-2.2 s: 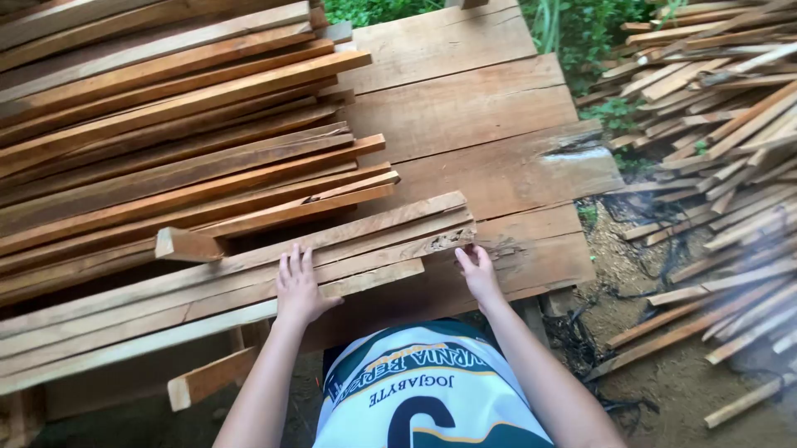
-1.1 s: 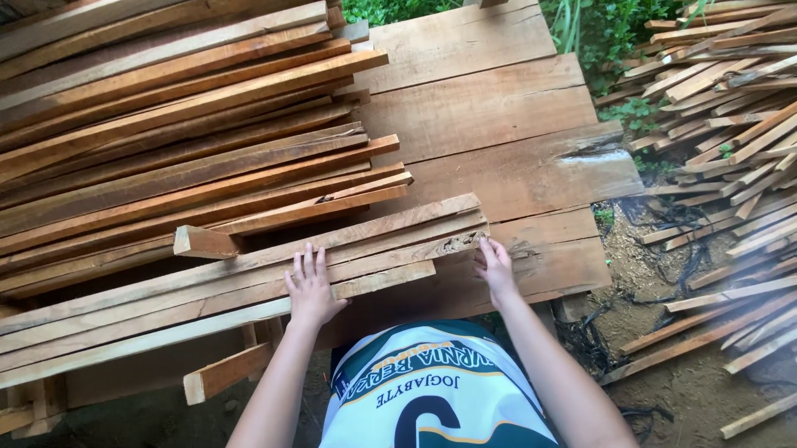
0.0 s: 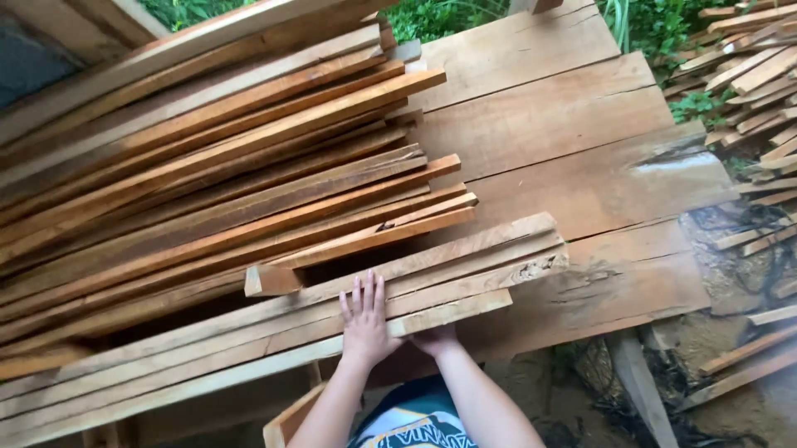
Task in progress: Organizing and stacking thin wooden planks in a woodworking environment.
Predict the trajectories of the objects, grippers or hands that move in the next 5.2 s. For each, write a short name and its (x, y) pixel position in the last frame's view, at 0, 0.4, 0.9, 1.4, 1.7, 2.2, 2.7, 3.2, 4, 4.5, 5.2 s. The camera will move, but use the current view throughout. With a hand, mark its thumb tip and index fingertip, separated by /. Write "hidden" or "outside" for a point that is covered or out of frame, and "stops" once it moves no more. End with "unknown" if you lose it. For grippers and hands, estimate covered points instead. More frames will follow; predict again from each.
pale-edged wooden plank: (255, 370) (255, 370) (255, 370) (255, 370) (255, 370) (290, 361) (272, 373) stops
smooth cream wooden plank: hidden hidden hidden hidden hidden hidden hidden hidden (297, 357) (316, 350) (307, 353)
left hand: (405, 340)/(380, 278) (413, 331)/(387, 274) (418, 322)/(392, 271) (431, 321)/(417, 262) (429, 319)/(414, 259) (426, 325)/(415, 262) (441, 321)/(414, 263) (426, 317)/(416, 261) (420, 318)/(413, 260) (438, 314)/(420, 268) (439, 317)/(420, 267)
right hand: (447, 285)/(432, 282) (450, 287)/(436, 283) (470, 288)/(460, 285) (489, 278)/(482, 274) (547, 283)/(543, 281) (487, 290)/(490, 287) (571, 262)/(577, 262) (524, 281)/(530, 275) (459, 300)/(461, 295) (521, 282)/(543, 274) (514, 280)/(521, 274)

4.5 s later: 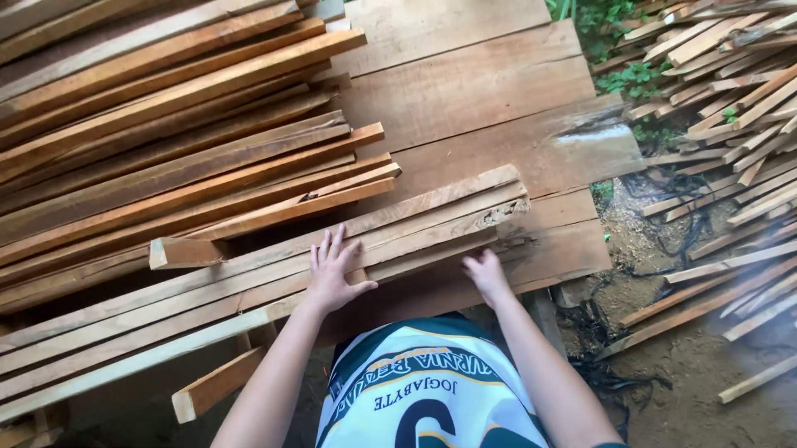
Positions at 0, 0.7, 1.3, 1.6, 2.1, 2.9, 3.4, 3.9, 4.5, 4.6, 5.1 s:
wooden plank with knotty end: (264, 294) (264, 294) (267, 298) (268, 299) (246, 304) (207, 297) stops
smooth cream wooden plank: (249, 326) (237, 330) (227, 335) stops
left hand: (376, 288)/(358, 242) (377, 291)/(359, 241) (371, 290)/(363, 243) (374, 273)/(357, 236) (365, 260)/(357, 243) (355, 252)/(323, 219) (355, 260)/(329, 222) (360, 263)/(330, 223) (355, 262)/(326, 225) stops
right hand: (462, 255)/(485, 248) (451, 254)/(460, 248) (513, 224)/(535, 218) (506, 217)/(526, 208) (455, 235)/(467, 219) (494, 201)/(525, 194) (485, 211)/(500, 204) (460, 229)/(470, 215) (439, 248)/(433, 231) (435, 253)/(426, 238) (475, 200)/(497, 205)

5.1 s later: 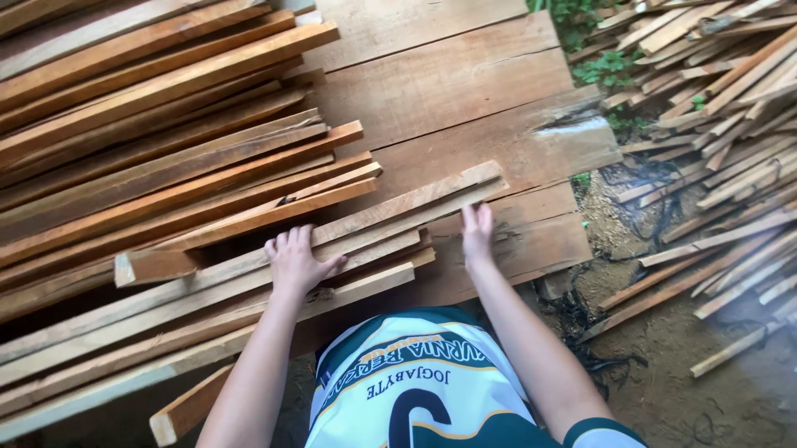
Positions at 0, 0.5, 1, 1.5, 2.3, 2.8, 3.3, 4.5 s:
light tan wooden plank: (253, 280) (240, 287) (201, 303) (201, 303) (203, 303) (199, 307) (199, 307) (212, 302)
pinkish-brown wooden plank: (249, 263) (249, 263) (241, 266) (209, 282) (192, 292) stops
left hand: (341, 259)/(313, 228) (342, 261)/(316, 232) (338, 262)/(312, 230) (316, 274)/(286, 234) (310, 276)/(286, 245) (312, 278)/(288, 243) (322, 268)/(299, 236) (366, 269)/(338, 220)
right hand: (463, 200)/(484, 203) (429, 214)/(443, 222) (475, 173)/(500, 165) (402, 210)/(412, 209) (419, 210)/(417, 207) (378, 207)/(380, 210) (385, 210)/(393, 214) (431, 210)/(439, 198)

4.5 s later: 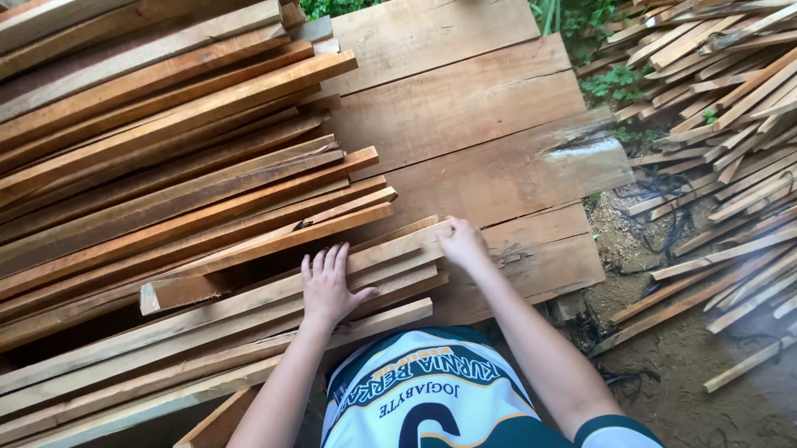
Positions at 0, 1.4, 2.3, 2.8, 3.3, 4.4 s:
left hand: (374, 292)/(347, 243) (352, 294)/(329, 253) stops
right hand: (439, 233)/(448, 220) (439, 233)/(433, 230) (439, 243)/(432, 242) (439, 215)/(434, 222) (442, 224)/(436, 228) (432, 276)/(432, 264)

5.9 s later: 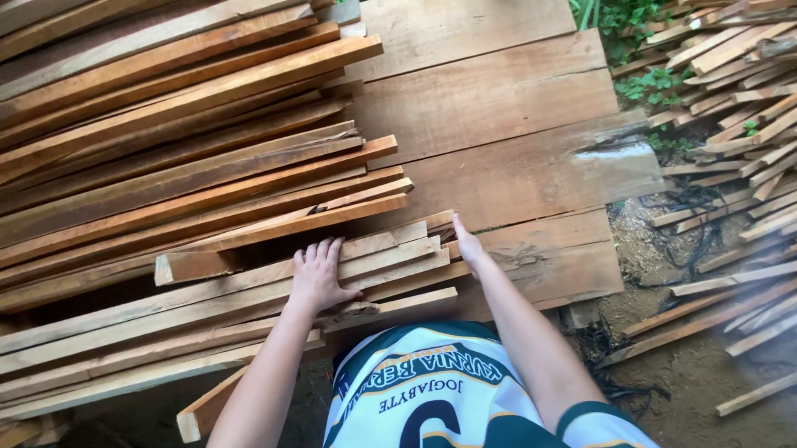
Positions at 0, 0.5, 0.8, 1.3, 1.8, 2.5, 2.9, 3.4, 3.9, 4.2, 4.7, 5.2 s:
pinkish-brown wooden plank: (213, 287) (213, 287) (213, 287) (213, 287) (213, 287) (223, 282) (250, 268) (234, 280) stops
left hand: (359, 293)/(340, 238) (363, 269)/(340, 241) (395, 267)/(376, 233) (400, 264)/(384, 229) (400, 260)/(383, 228) (405, 230)/(396, 228) (435, 215)/(427, 213) (401, 253)/(379, 220) (386, 271)/(362, 228) (384, 270)/(363, 232) (385, 268)/(365, 233) (384, 285)/(365, 225)
right hand: (452, 211)/(452, 230) (453, 208)/(454, 228) (464, 203)/(452, 223) (463, 222)/(465, 211) (452, 207)/(452, 218) (454, 201)/(453, 208) (458, 192)/(443, 199) (435, 236)/(440, 234) (447, 228)/(448, 222) (475, 208)/(465, 218) (450, 203)/(452, 199) (438, 251)/(450, 249)

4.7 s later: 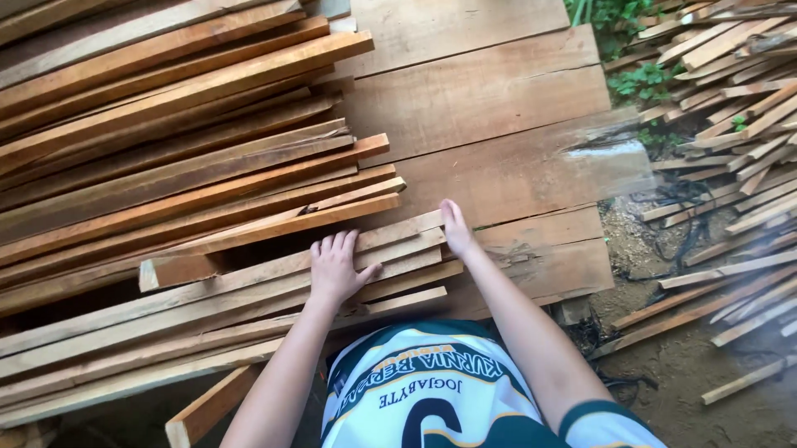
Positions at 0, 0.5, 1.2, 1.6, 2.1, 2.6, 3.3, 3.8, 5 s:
left hand: (376, 269)/(356, 233) (376, 285)/(357, 225) (376, 278)/(359, 227) (373, 277)/(357, 228) (372, 267)/(359, 232) (376, 262)/(359, 230) (393, 259)/(376, 226) (415, 235)/(407, 220) (282, 286)/(287, 276)
right hand: (441, 203)/(444, 199) (430, 251)/(442, 249) (440, 250)/(453, 247) (453, 244)/(465, 241) (461, 201)/(445, 213) (449, 200)/(446, 215) (458, 191)/(436, 201) (448, 193)/(426, 200) (305, 282)/(306, 272)

